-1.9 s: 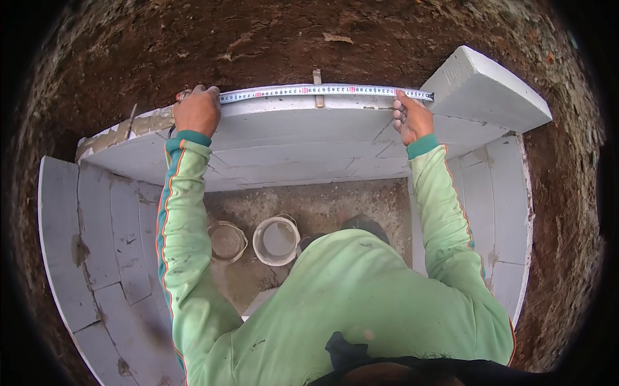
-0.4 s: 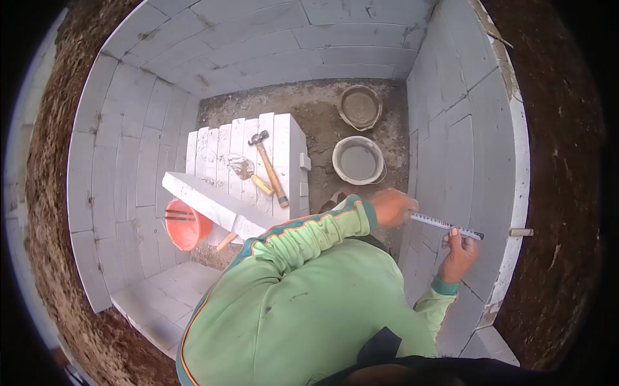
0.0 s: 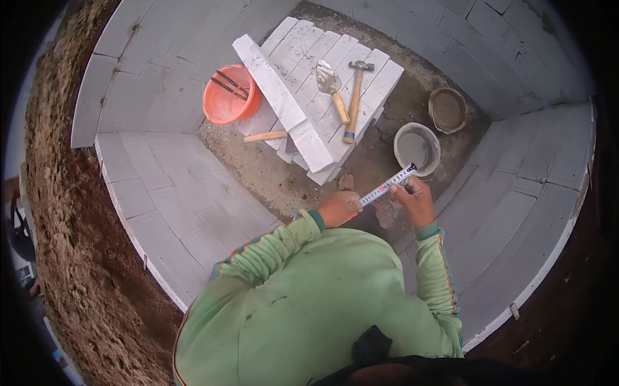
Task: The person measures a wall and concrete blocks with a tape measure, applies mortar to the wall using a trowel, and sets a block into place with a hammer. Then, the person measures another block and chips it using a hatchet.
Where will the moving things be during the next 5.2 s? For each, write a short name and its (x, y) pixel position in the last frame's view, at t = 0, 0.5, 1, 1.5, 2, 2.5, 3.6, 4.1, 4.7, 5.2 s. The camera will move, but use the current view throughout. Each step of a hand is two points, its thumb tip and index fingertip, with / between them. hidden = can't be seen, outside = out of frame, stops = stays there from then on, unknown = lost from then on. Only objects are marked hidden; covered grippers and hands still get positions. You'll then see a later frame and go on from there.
red tape measure: (352, 208) (293, 194) (279, 211) (245, 175) (204, 99) (212, 55) (239, 38) stops
left hand: (358, 205)/(357, 209) (292, 177)/(298, 180) (273, 197)/(279, 200) (252, 171)/(253, 176) (211, 102)/(213, 101) (220, 58)/(223, 57) (237, 39)/(243, 42) stops
right hand: (392, 186)/(394, 188) (335, 164)/(339, 158) (303, 163)/(311, 124) (305, 160)/(317, 125) (303, 158)/(320, 125) (248, 90)/(245, 76) (263, 80)/(267, 71) (264, 84)/(270, 73) (267, 85)/(276, 80) (254, 93)/(262, 92)

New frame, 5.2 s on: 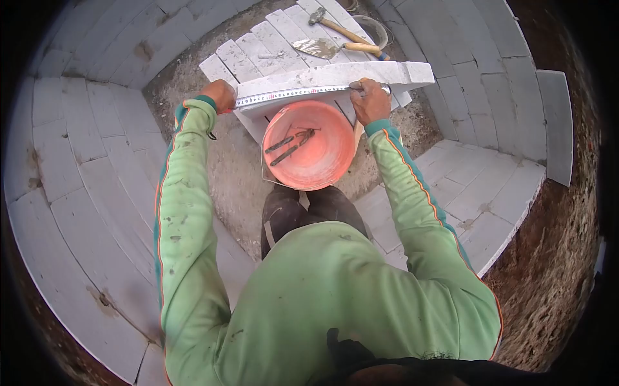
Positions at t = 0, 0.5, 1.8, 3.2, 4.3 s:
red tape measure: (227, 104) (220, 212) (200, 235) (217, 109) (234, 132)
orange bucket with pliers: (309, 145) (309, 145) (218, 168) (215, 51) (233, 50)
wooden-handled hatchet: (358, 133) (360, 125) (363, 80) (361, 82) (370, 85)
left hand: (228, 107)/(227, 105) (224, 188)/(223, 189) (194, 216)/(204, 208) (207, 91)/(216, 86) (245, 107)/(242, 103)
right hand: (354, 94)/(355, 86) (345, 145)/(362, 139) (360, 103)/(368, 102) (358, 105)/(369, 107) (351, 111)/(362, 110)

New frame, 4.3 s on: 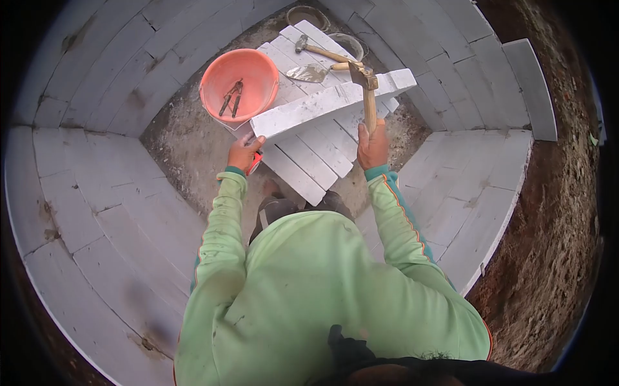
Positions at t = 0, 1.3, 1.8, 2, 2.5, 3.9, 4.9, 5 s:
red tape measure: (253, 162) (254, 163) (249, 183) (244, 210) (239, 252) (239, 250) stops
wooden-handled hatchet: (368, 100) (357, 103) (378, 91) (366, 95) (371, 98) (372, 106) (370, 103) (361, 109)
left hand: (262, 137)/(255, 135) (263, 137)/(242, 133) (257, 160)/(233, 154) (243, 200)/(224, 193) (246, 247)/(234, 240) (245, 233)/(237, 238) (244, 229)/(237, 233) (246, 229)/(237, 232)
right hand: (357, 126)/(365, 123) (360, 117)/(367, 117) (368, 114)/(372, 115) (367, 111)/(369, 115) (371, 117)/(369, 126) (372, 124)/(377, 127) (367, 128)/(373, 129) (360, 129)/(369, 130)

